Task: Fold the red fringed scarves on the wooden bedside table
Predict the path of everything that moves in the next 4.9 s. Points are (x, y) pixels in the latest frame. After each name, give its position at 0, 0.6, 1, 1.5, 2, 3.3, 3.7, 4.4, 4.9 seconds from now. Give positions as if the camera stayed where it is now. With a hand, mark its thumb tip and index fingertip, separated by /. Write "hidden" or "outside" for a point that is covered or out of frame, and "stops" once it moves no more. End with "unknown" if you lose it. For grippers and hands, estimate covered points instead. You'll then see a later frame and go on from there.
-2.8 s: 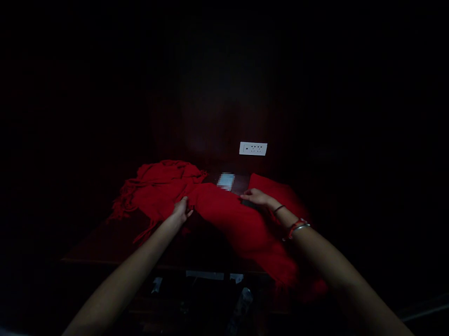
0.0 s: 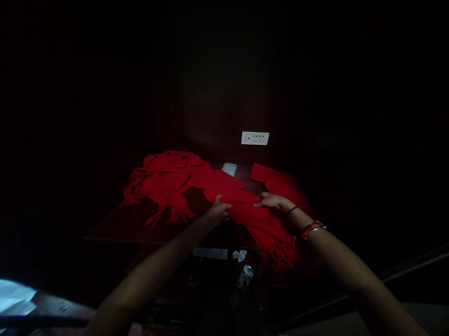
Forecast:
red fringed scarf: (243, 207) (227, 217) (228, 219) (228, 216) (229, 212) (235, 211) (233, 218) (234, 205) (234, 214)
left hand: (232, 205)/(220, 195) (214, 211)/(208, 203) (215, 193)/(205, 186) (216, 180)/(211, 177) (207, 168)/(205, 169) (213, 181)/(210, 182) (209, 184)/(212, 178) (206, 184)/(211, 181) (220, 190)/(219, 182)
right hand: (253, 206)/(254, 203) (241, 210)/(242, 207) (244, 214)/(248, 215) unknown

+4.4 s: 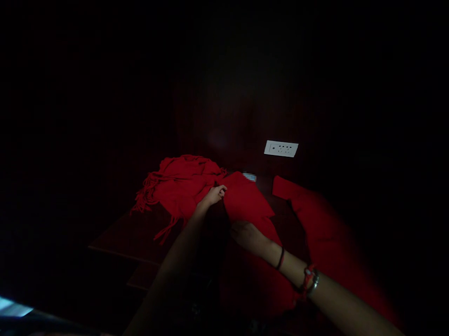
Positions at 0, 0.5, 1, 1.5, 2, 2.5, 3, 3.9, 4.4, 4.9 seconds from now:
red fringed scarf: (254, 226) (253, 236) (254, 234) (255, 236) (256, 235) (260, 236) (260, 239) (264, 243) (266, 250) (271, 249)
left hand: (222, 195)/(227, 192) (238, 205)/(237, 195) (254, 225)/(256, 202) unknown
right hand: (236, 236)/(234, 237) (249, 221)/(251, 207) (267, 219)/(272, 226) (265, 223)/(267, 227) (267, 233)/(264, 225) (271, 219)/(273, 215) (273, 215)/(273, 212) (283, 237)/(281, 218) (282, 237)/(276, 232) (294, 235)/(284, 229)

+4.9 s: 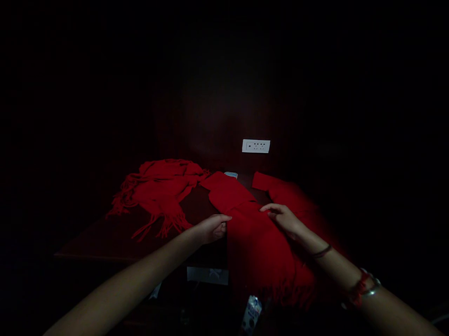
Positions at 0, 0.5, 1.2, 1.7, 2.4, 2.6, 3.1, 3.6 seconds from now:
right hand: (268, 214)/(260, 211) (259, 223)/(251, 202) (268, 218)/(260, 207) (277, 243)/(268, 223) (272, 227)/(267, 211) (271, 227)/(267, 212) (268, 228)/(265, 212) (279, 252)/(276, 226)

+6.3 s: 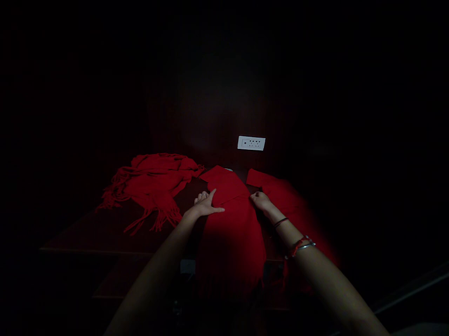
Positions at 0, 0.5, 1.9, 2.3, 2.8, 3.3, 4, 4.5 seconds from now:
red fringed scarf: (232, 222) (235, 221) (248, 223) stops
left hand: (224, 209)/(215, 189) (219, 204)/(216, 190) (235, 228)/(236, 211) (235, 227)/(239, 213) (237, 230)/(240, 214) stops

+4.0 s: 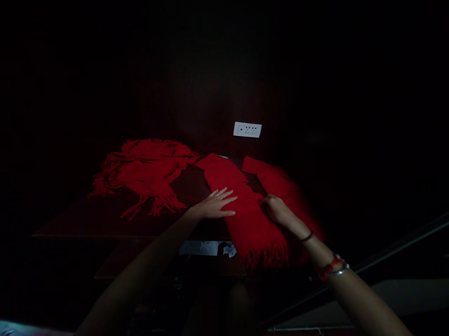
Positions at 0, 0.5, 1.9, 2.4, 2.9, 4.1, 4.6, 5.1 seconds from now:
right hand: (267, 205)/(260, 206) (261, 206)/(258, 206) (262, 205)/(258, 206) (263, 203)/(258, 203) (258, 204)/(252, 200) (267, 210)/(262, 198) (281, 226)/(275, 214) (253, 201)/(251, 195)

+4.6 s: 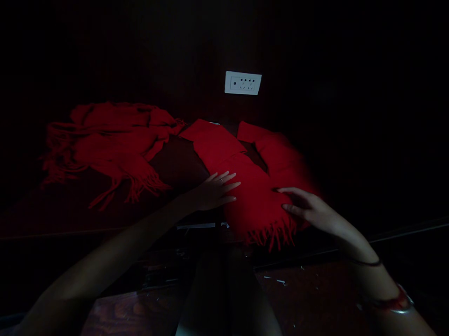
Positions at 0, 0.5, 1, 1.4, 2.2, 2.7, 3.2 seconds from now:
left hand: (234, 200)/(239, 185) (226, 181)/(229, 168) (224, 178)/(225, 164) (224, 178)/(222, 161) (224, 181)/(222, 163) (217, 160)/(215, 146) (226, 177)/(225, 162)
right hand: (284, 203)/(276, 190) (251, 176)/(249, 168) (235, 177)/(235, 163) (234, 177)/(231, 166) (239, 185)/(239, 167) (238, 157)/(237, 150) (250, 155)/(249, 159)

